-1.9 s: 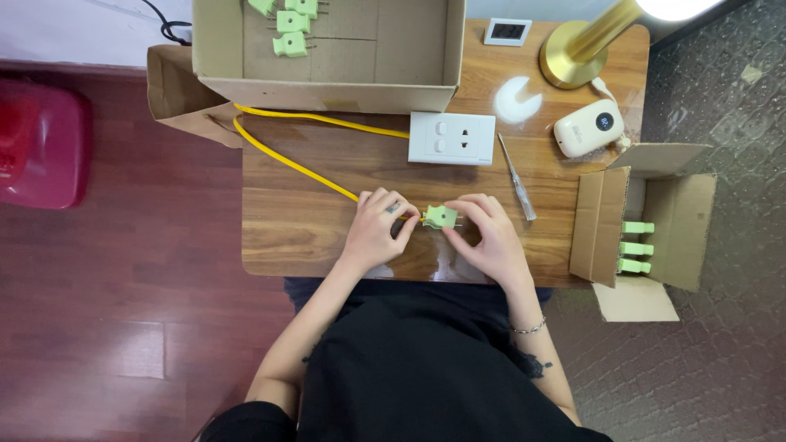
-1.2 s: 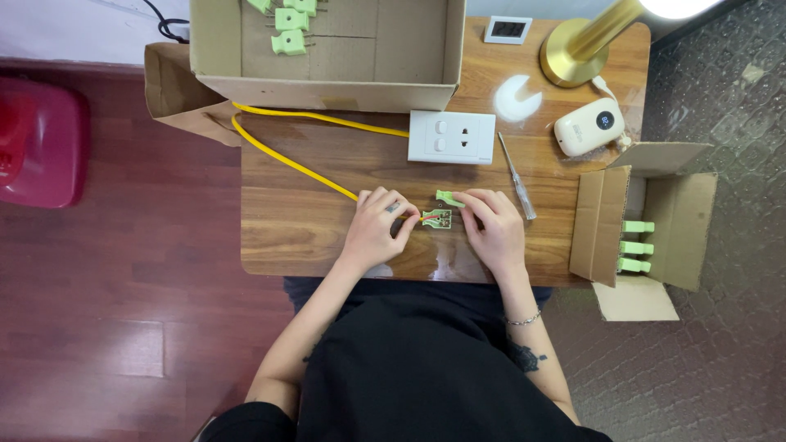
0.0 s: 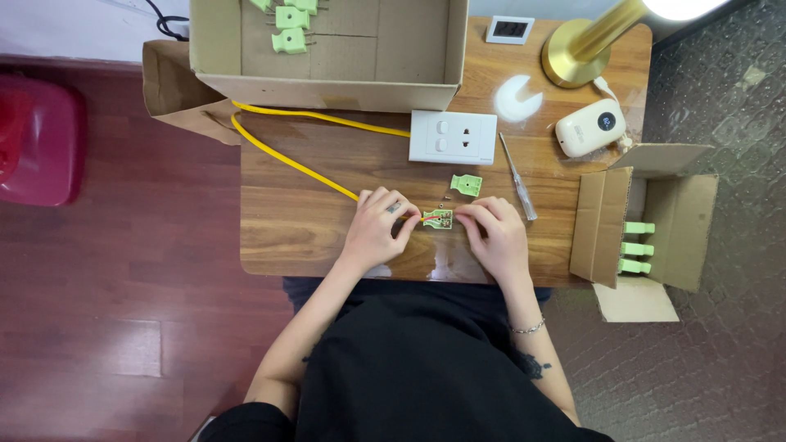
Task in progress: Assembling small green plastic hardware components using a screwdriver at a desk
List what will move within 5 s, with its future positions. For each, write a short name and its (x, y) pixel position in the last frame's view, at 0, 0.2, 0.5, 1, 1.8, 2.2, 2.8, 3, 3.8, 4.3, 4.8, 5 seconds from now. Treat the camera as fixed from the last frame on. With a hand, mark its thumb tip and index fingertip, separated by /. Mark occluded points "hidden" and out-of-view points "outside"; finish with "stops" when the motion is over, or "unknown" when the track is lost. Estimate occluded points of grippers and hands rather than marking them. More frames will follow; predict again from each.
metal plug prong: (451, 215) (451, 216) (451, 215) (464, 200) stops
metal plug prong: (448, 225) (448, 225) (448, 225) (448, 225) (451, 223) (456, 218) hidden hidden hidden hidden hidden (462, 208)
left hand: (418, 218)/(414, 218) (418, 218)/(414, 218) (419, 218)/(415, 218) (419, 218)/(415, 218) (418, 218)/(414, 217) (418, 217)/(414, 217) (416, 220)/(415, 217) (410, 226)/(415, 220) (420, 184)/(427, 181) (431, 177)/(438, 174) (430, 194)/(436, 184) (435, 225)/(430, 207)
right hand: (460, 214)/(458, 213) (458, 217)/(457, 217) (460, 214)/(459, 215) (472, 206)/(470, 204) (456, 226)/(456, 225) (461, 221)/(461, 219) (452, 227)/(454, 212) (451, 229)/(451, 212) (451, 229)/(452, 213) (449, 228)/(451, 212) (453, 226)/(454, 209) (465, 215)/(462, 208)

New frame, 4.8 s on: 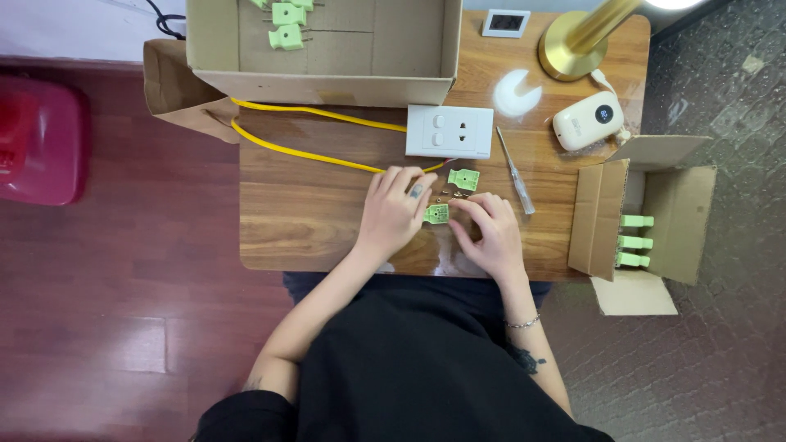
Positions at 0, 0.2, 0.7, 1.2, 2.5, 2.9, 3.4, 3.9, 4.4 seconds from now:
metal plug prong: (461, 195) (461, 195) (461, 195) (461, 195) (463, 196) (448, 210) stops
metal plug prong: hidden (460, 203) (458, 204) (447, 217) stops
left hand: (428, 189)/(433, 178) (433, 219)/(428, 202) stops
right hand: (451, 220)/(452, 203) (463, 210)/(460, 203) (463, 209)/(463, 208) (451, 218)/(453, 217) (472, 198)/(471, 199) (455, 209)/(456, 210) (452, 213)/(451, 210) (464, 191)/(467, 176) (475, 191)/(470, 181)

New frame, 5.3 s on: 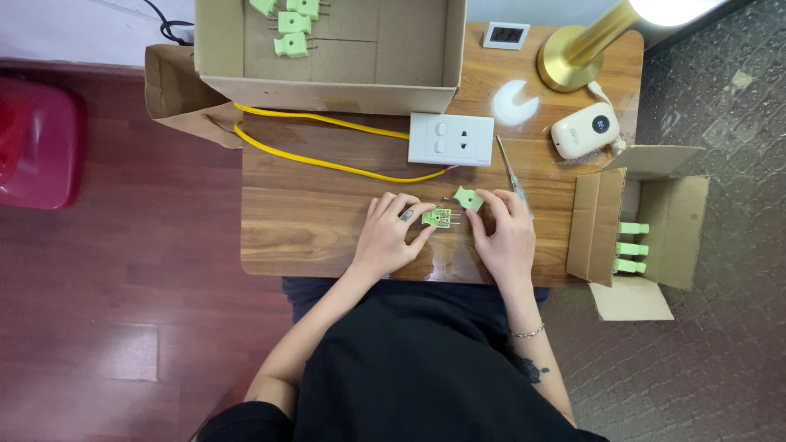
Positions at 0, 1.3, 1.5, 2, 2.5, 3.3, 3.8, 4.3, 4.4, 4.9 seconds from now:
green plug cover shell: (468, 199) (438, 220) (440, 217) (437, 223) (437, 224) (438, 222) stops
left hand: (430, 229)/(432, 210) (430, 230)/(436, 215) (427, 226)/(434, 219) (434, 210)/(435, 207) (438, 207)/(430, 207) (435, 233)/(433, 218) (428, 228)/(434, 220) stops
right hand: (469, 212)/(478, 193) (446, 229)/(445, 217) (450, 227)/(450, 216) (446, 230)/(449, 213) (446, 231)/(448, 214) (447, 232)/(449, 209) outside outside outside (461, 246)/(456, 231)

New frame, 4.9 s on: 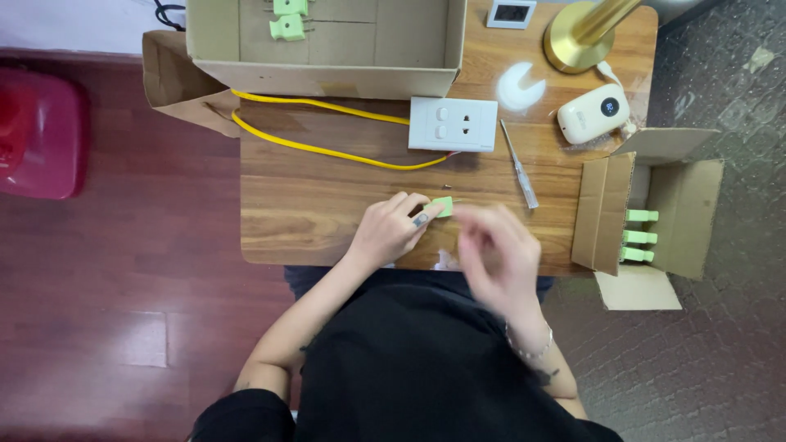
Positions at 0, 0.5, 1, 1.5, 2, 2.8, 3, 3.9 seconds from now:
green plug base shell: (441, 207) (437, 177) (432, 173) (436, 178) stops
green plug cover shell: (442, 206) (437, 177) (432, 173) (436, 178) stops
clear-handled screwdriver: (518, 167) (518, 167) (518, 167) (518, 167) (518, 167) (533, 177) (531, 194) (479, 210)
left hand: (427, 220)/(434, 210) (424, 189)/(430, 173) (424, 183)/(430, 169) (430, 188)/(433, 174) stops
right hand: (460, 235)/(453, 221) (458, 191)/(458, 189) (449, 186)/(448, 188) (441, 175)/(440, 182) (445, 178)/(446, 176) (535, 190)/(545, 191) (539, 205)/(546, 203) (492, 222)/(491, 218)

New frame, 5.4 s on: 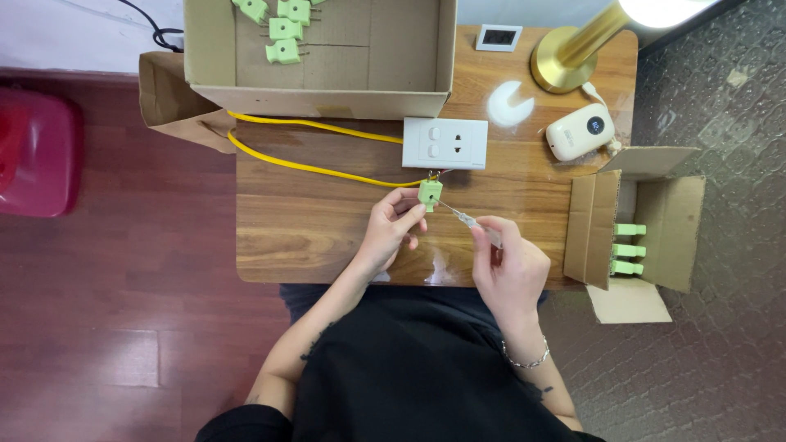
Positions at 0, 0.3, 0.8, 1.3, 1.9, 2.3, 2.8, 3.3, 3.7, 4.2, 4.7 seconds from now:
right hand: (480, 229)/(479, 224) (481, 219)/(479, 220) (481, 228)/(483, 218) (483, 228)/(484, 218) (483, 229)/(485, 222) (478, 228)/(480, 212) (480, 227)/(480, 213) (479, 230)/(484, 231) (476, 226)/(487, 238) (475, 234)/(479, 232) (480, 230)/(487, 234)

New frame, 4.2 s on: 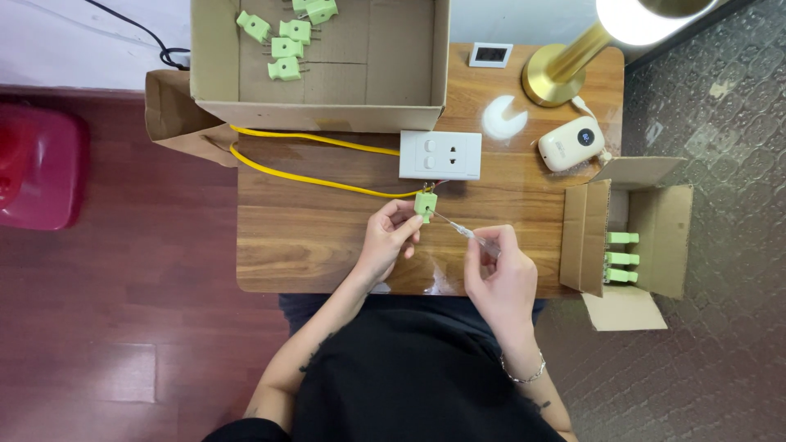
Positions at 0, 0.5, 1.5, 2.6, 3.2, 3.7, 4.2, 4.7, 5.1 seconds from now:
green plug base shell: (425, 206) (425, 207) (425, 202) (465, 220) hidden hidden hidden hidden hidden
green plug cover shell: (425, 206) (425, 207) (425, 202) (465, 220) hidden hidden hidden hidden hidden
clear-handled screwdriver: (464, 231) (464, 231) (512, 210) (489, 202) stops
left hand: (423, 218)/(423, 205) (423, 217)/(424, 206) (422, 214)/(422, 202) (463, 225)/(466, 210) (602, 198)/(619, 187) (570, 207)/(578, 199) (570, 222)/(582, 206) (577, 210)/(584, 214) (592, 216)/(599, 224)
right hand: (470, 243)/(474, 240) (475, 239)/(482, 243) (514, 223)/(524, 219) (515, 200)/(518, 187) (510, 194)/(515, 179) (512, 193)/(515, 180) (511, 188)/(514, 176) (515, 202)/(518, 189) (548, 274)/(552, 262)

